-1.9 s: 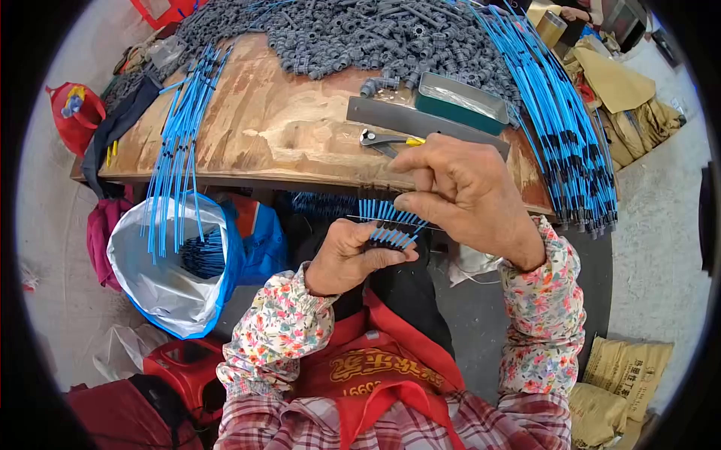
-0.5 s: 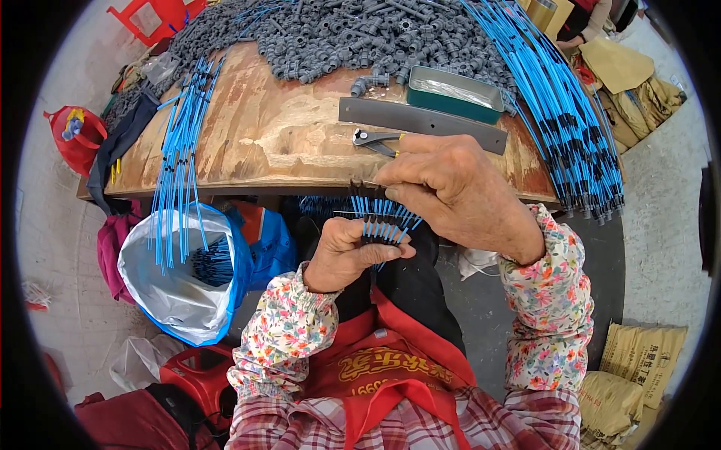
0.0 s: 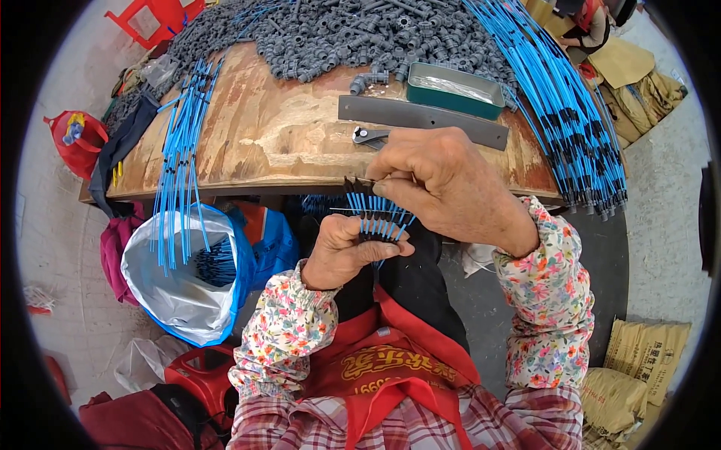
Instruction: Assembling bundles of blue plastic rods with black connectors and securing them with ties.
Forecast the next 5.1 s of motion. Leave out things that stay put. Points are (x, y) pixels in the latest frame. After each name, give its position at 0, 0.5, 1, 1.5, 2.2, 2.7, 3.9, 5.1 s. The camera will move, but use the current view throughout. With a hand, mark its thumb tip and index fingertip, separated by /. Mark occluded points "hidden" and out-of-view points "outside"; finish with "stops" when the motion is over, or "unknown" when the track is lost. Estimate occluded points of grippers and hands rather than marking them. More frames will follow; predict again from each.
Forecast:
bundle of blue rods with black connectors: (379, 216) (377, 214) (375, 219) (377, 218) (373, 226) (359, 243) (393, 189) (384, 199)
left hand: (393, 250)/(403, 237) (391, 248)/(401, 237) (392, 252)/(402, 239) (391, 240)/(399, 230) (377, 236)/(386, 231) (370, 264)/(361, 220) (361, 217)/(359, 206) (335, 147)/(341, 153)
right hand: (385, 183)/(381, 172) (376, 182)/(374, 173) (363, 175)/(371, 173) (418, 147)/(406, 141) (358, 217)/(357, 195) (339, 228)/(337, 205) (372, 171)/(373, 160) (363, 188)/(363, 165)

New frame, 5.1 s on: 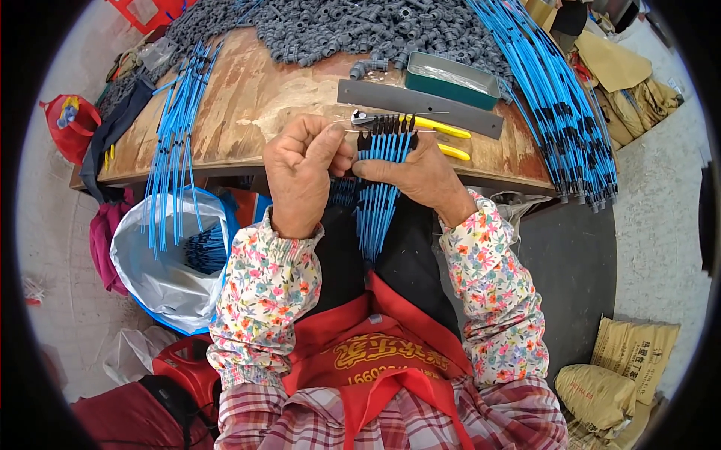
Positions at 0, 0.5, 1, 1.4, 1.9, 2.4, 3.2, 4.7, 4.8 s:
bundle of blue rods with black connectors: (381, 180) (394, 187) (434, 177) (453, 189) (454, 182) (363, 331) (367, 369) stops
left hand: (335, 127)/(340, 133) (332, 132)/(354, 130) (378, 167)/(438, 198) (415, 241)/(432, 244) (383, 222)/(443, 211) (371, 302)/(394, 308) (372, 343)/(394, 330) (354, 319)/(364, 312) (365, 313)/(370, 310)
right hand: (361, 168)/(361, 146) (374, 158)/(380, 139) (447, 98)/(437, 77) (481, 91)/(473, 84) (518, 66)/(503, 54) (354, 365)/(348, 354) (390, 282)/(386, 268) (347, 301)/(349, 302) (342, 304)/(345, 306)

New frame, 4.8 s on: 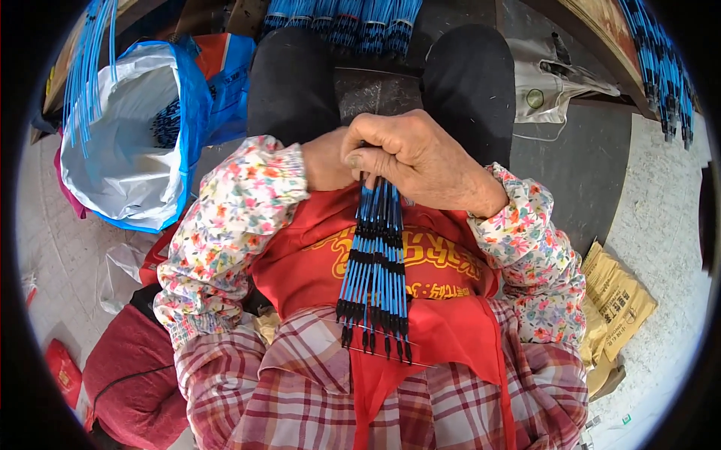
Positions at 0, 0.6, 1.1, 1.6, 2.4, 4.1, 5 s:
bundle of blue rods with black connectors: (377, 253) (376, 254) (378, 256) (380, 256) (380, 246) (375, 222) (376, 231)
left hand: (377, 170)/(383, 167) (394, 152)/(394, 156) (392, 136)/(390, 146) (365, 140)/(402, 162) (398, 199)/(407, 185) (388, 164)/(397, 150) (391, 170)/(400, 158)
right hand: (350, 154)/(353, 157) (350, 159)/(350, 163) (351, 159)/(350, 157) (355, 168)/(361, 164) (386, 137)/(366, 116) unknown

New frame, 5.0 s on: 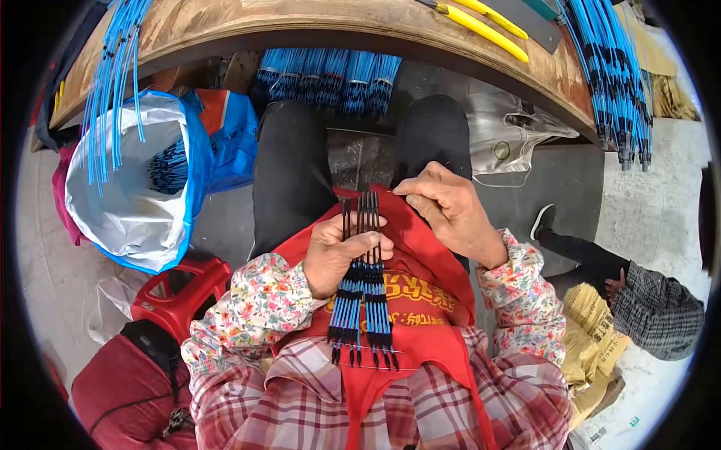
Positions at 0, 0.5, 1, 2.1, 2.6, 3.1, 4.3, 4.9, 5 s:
thin metal tie wire: (386, 192) (379, 196) (371, 194) (371, 195) (360, 197) (355, 200) stops
left hand: (372, 234)/(380, 223) (376, 237)/(384, 224) (370, 233)/(378, 219) (375, 241)/(387, 224) (362, 229)/(379, 223) (354, 223)/(374, 222) (350, 221)/(388, 229) (351, 223)/(391, 233) (356, 224)/(389, 235)
right hand: (410, 203)/(401, 194) (411, 204)/(393, 193) (403, 201)/(384, 191) (399, 199)/(381, 187) (392, 202)/(368, 194) (389, 204)/(364, 197) (377, 209)/(360, 201) stops

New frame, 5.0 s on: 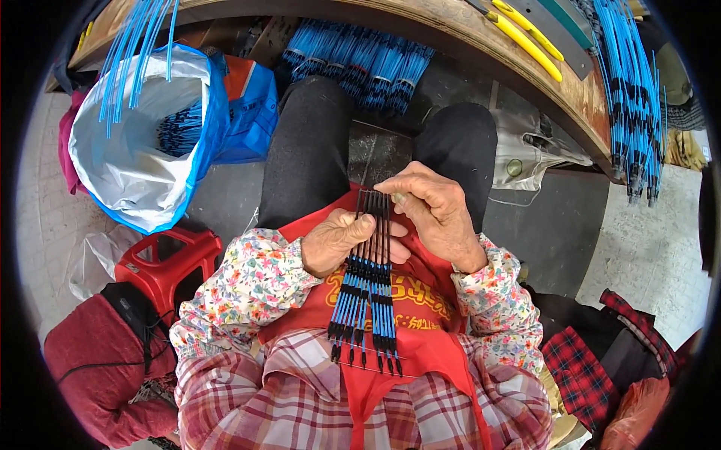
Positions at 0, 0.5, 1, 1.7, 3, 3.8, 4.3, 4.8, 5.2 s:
bundle of blue rods with black connectors: (367, 286) (370, 290) (369, 289) (365, 267) (405, 199) (434, 141) (436, 139) (438, 133) (430, 122)
left hand: (371, 213)/(400, 231) (388, 240)/(400, 245) (388, 239)/(401, 227) (374, 344)/(416, 334) (395, 161)/(419, 119) (466, 124)/(473, 114) (472, 121)/(477, 112) (462, 118)/(464, 109) (459, 113)/(461, 101)
right hand: (398, 198)/(382, 189) (385, 206)/(375, 187) (358, 223)/(372, 196) (352, 211)/(360, 210) (433, 169)/(448, 138) (472, 108)/(472, 90) (504, 111)/(500, 116) (493, 96)/(495, 91) (483, 86)/(477, 83)

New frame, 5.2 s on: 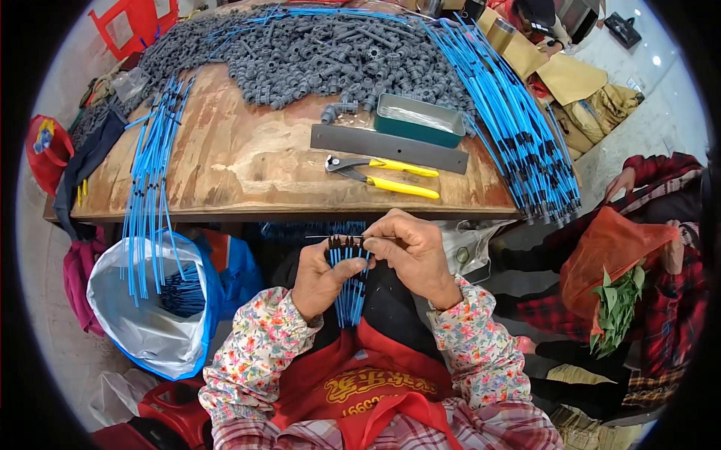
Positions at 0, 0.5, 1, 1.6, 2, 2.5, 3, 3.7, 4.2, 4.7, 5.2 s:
gray plastic hub connector: (330, 114) (330, 114) (330, 114) (343, 100) (401, 198) (390, 243) (383, 245) (383, 250) (376, 235) (372, 226) (371, 229)
left hand: (367, 262)/(369, 250) (366, 259)/(369, 254) (366, 258)/(368, 256) (368, 264)/(368, 260) (368, 260)/(368, 252) (368, 262)/(367, 253) (370, 264)/(372, 254) (375, 266)/(377, 240) (361, 264)/(367, 229) stops
right hand: (372, 241)/(369, 239) (373, 243)/(371, 240) (355, 101)/(345, 90) (339, 112)/(336, 99) (410, 193)/(400, 186) (391, 224)/(389, 225) (379, 224)/(381, 226) (378, 231)/(383, 234) (404, 221)/(399, 222) (362, 266)/(374, 269) (361, 270)/(372, 274)

